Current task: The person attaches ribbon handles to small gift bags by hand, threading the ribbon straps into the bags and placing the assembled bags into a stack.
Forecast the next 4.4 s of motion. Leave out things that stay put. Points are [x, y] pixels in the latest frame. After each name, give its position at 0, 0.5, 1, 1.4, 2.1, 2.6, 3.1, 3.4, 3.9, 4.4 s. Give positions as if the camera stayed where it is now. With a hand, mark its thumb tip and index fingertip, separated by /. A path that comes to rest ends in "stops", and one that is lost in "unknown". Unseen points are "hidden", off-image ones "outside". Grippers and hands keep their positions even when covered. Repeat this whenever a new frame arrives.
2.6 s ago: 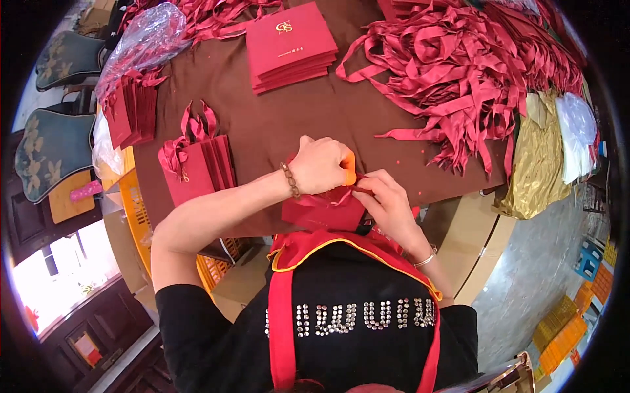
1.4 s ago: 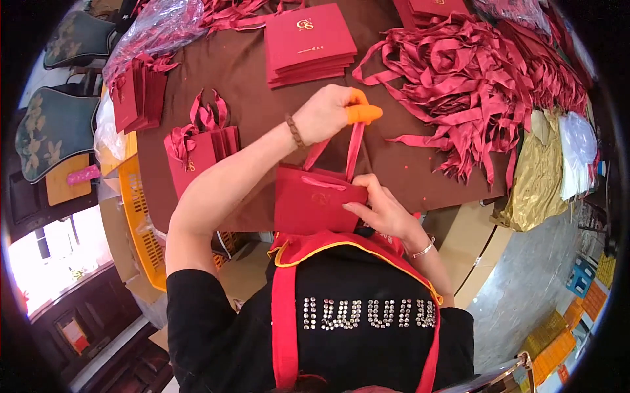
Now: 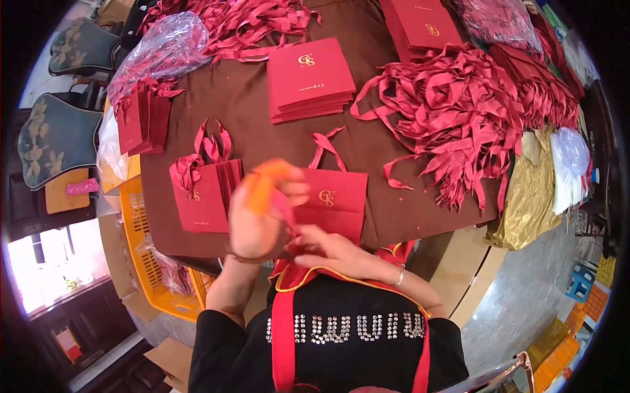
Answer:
red paper gift bag with gold logo: [330, 203] [317, 208] [313, 224] [319, 227] [325, 227] [326, 239] [316, 242] [306, 247] [305, 234] [307, 230]
red satin ribbon handle: [327, 145] [319, 144] [323, 162] [322, 165] [321, 165] [325, 176] [321, 178] [319, 187] [326, 176] [323, 171]
red satin ribbon handle: [285, 211] [280, 236] [252, 221] [250, 223] [256, 216] [260, 211] [291, 222] [282, 223] [272, 217] [274, 222]
left hand: [269, 182]/[284, 165] [289, 188]/[291, 171] [296, 200]/[295, 192] [298, 204]/[297, 197] [304, 207]/[302, 203] [303, 217]/[306, 208] [300, 201]/[300, 195] [299, 203]/[304, 201] [287, 206]/[293, 206] [283, 207]/[287, 207]
right hand: [300, 260]/[294, 233] [321, 185]/[319, 167] [326, 202]/[324, 187] [328, 200]/[327, 189] [325, 207]/[323, 192] [318, 212]/[316, 199] [310, 217]/[311, 204] [303, 226]/[309, 215] [287, 222]/[297, 212] [285, 222]/[292, 212]

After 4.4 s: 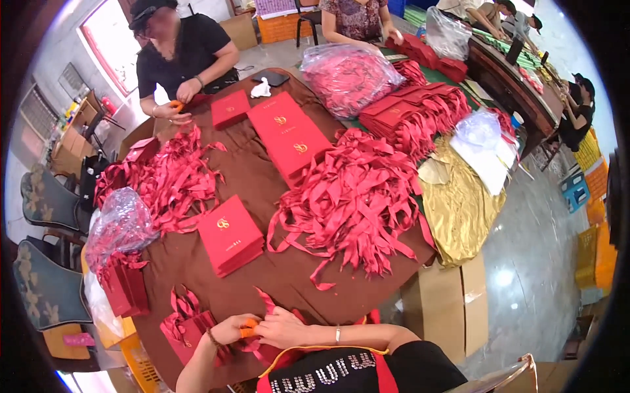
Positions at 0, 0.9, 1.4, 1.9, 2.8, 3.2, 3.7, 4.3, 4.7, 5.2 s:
red paper gift bag with gold logo: [276, 344] [287, 335] [286, 328] [288, 325] [290, 322] [285, 326] [286, 318] [287, 331] [290, 339] [289, 340]
red satin ribbon handle: [266, 300] [286, 285] [287, 276] [283, 271] [281, 269] [267, 296] [271, 286] [267, 298] [266, 309] [270, 306]
red satin ribbon handle: [252, 346] [264, 324] [261, 323] [260, 335] [239, 334] [248, 338] [247, 327] [250, 336] [247, 342] [251, 342]
left hand: [255, 334]/[259, 332] [240, 290]/[246, 288] [258, 327]/[254, 315] [260, 355]/[256, 334] [219, 360]/[215, 350] [258, 334]/[251, 314] [231, 317]/[232, 309] [277, 320]/[277, 310] [278, 323]/[277, 315] [278, 317]/[276, 309]
right hand: [260, 343]/[262, 335] [278, 322]/[273, 312] [280, 308]/[271, 300] [281, 307]/[273, 296] [276, 304]/[268, 295] [256, 341]/[243, 325] [308, 291]/[305, 280] [303, 315]/[294, 299] [302, 326]/[297, 312] [305, 316]/[307, 311]

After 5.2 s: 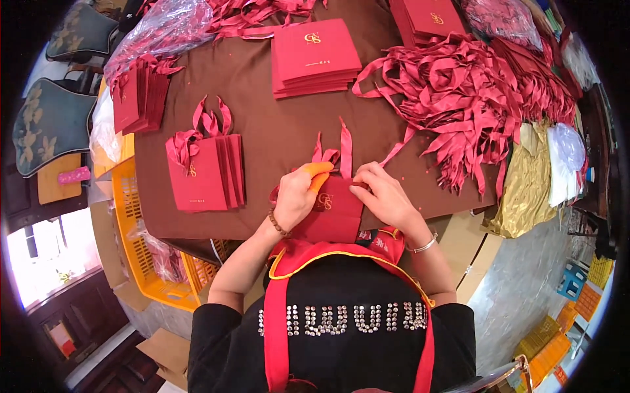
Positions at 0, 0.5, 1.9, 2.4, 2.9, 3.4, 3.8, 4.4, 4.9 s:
red paper gift bag with gold logo: [327, 209] [330, 209] [325, 204] [326, 202] [328, 207] [330, 214] [319, 219] [308, 222] [311, 218]
red satin ribbon handle: [330, 156] [334, 159] [330, 155] [329, 153] [329, 158] [328, 157] [326, 160] [321, 166] [318, 169]
red satin ribbon handle: [275, 195] [274, 198] [282, 192] [280, 191] [284, 202] [274, 198] [320, 210] [299, 225] [301, 221]
left hand: [323, 175]/[327, 164] [321, 192]/[325, 181] [323, 201]/[327, 189] [327, 190]/[328, 184] [333, 193]/[332, 187] [329, 201]/[334, 189] [326, 186]/[325, 179] [340, 166]/[337, 163] [305, 152]/[301, 139]
right hand: [356, 189]/[359, 184] [355, 188]/[355, 191] [347, 190]/[354, 185] [351, 188]/[349, 187] [351, 193]/[348, 191] [351, 198]/[349, 190] [346, 203]/[346, 194] [338, 207]/[338, 198] [338, 204]/[341, 190]

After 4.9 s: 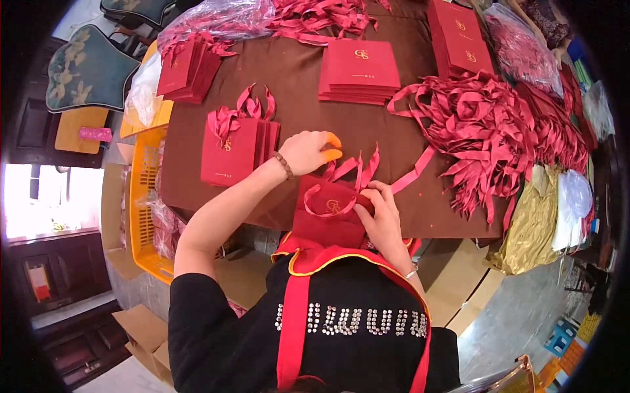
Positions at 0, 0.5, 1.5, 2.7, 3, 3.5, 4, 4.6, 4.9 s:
red paper gift bag with gold logo: [330, 213] [329, 215] [338, 198] [223, 149] [230, 144] stops
red paper gift bag with gold logo: [361, 63] [361, 63] [361, 63] [361, 63] [361, 63] [361, 66] [444, 168] [405, 180] [402, 180]
red satin ribbon handle: [346, 166] [343, 166] [361, 142] [249, 95] hidden hidden hidden hidden hidden
red satin ribbon handle: [320, 213] [320, 218] [352, 175] [217, 116] [219, 110] stops
red satin ribbon handle: [414, 171] [414, 171] [414, 171] [412, 169] [393, 179] [393, 179] [383, 188] [266, 135] [263, 141]
left hand: [335, 152]/[333, 141] [335, 159]/[344, 151] [321, 132]/[323, 111] [249, 153]/[236, 133] [248, 137]/[239, 120] [353, 95]/[352, 80] [375, 217]/[383, 197] [239, 148]/[243, 119] [330, 146]/[328, 139]
right hand: [357, 206]/[362, 194] [352, 209]/[358, 193] [356, 206]/[376, 173] [379, 182]/[379, 171] [421, 183]/[423, 175] [415, 189]/[417, 181] [455, 196]/[480, 179] [418, 206]/[432, 188] [428, 182]/[434, 171]

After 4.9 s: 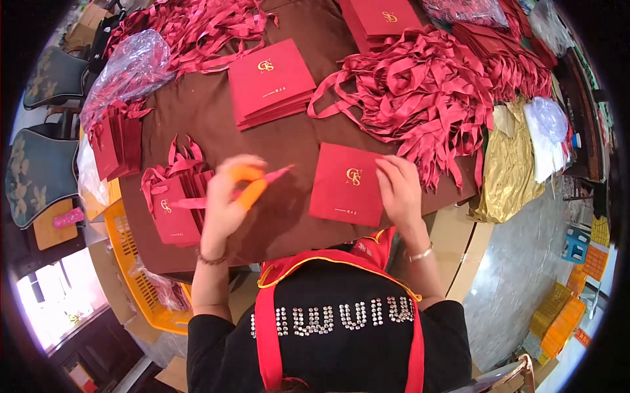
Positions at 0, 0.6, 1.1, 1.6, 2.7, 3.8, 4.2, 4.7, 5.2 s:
red paper gift bag with gold logo: [349, 185] [334, 219] [337, 221] [338, 222] [337, 223] [324, 232] [327, 236] [325, 237] [328, 222]
red satin ribbon handle: [202, 201] [276, 210] [240, 209] [240, 214] [243, 211] [276, 220] [277, 220] [286, 219] [304, 238]
left hand: [263, 183]/[259, 177] [277, 174]/[288, 157] [308, 206]/[311, 197] [316, 205]/[315, 199] [318, 200]/[316, 195] [318, 202]/[322, 203] [318, 218]/[321, 219] [323, 215]/[327, 214] [282, 210]/[290, 188]
right hand: [379, 173]/[382, 161] [332, 204]/[339, 189] [343, 194]/[339, 190] [340, 195]/[336, 190] [340, 200]/[336, 189] [332, 216]/[334, 208] [333, 226]/[332, 216] [333, 232]/[329, 221] [354, 201]/[355, 187]

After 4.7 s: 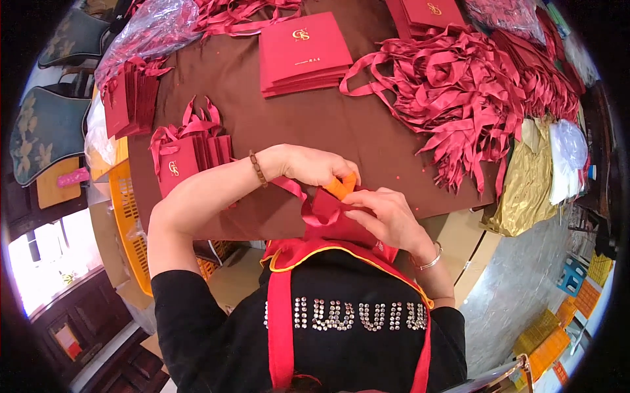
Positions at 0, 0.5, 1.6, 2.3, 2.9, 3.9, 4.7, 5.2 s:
red paper gift bag with gold logo: [343, 221] [348, 206] [347, 209] [341, 198] [329, 202] [327, 201] [329, 202] [328, 210]
red satin ribbon handle: [300, 196] [316, 219] [285, 198] [302, 212] [272, 221] [303, 177] [304, 175] [330, 214]
left hand: [341, 197]/[345, 198] [299, 187]/[310, 165] [223, 225]/[221, 210] [255, 304]/[267, 301] [219, 290]/[233, 280] [332, 200]/[327, 196] [332, 199]/[329, 196] [332, 185]/[332, 176]
right hand: [351, 218]/[348, 205] [376, 188]/[379, 174] [378, 207]/[384, 188] [373, 189]/[376, 181] [358, 193]/[362, 186] [352, 197]/[353, 190] [355, 199]/[350, 194] [352, 205]/[351, 197]

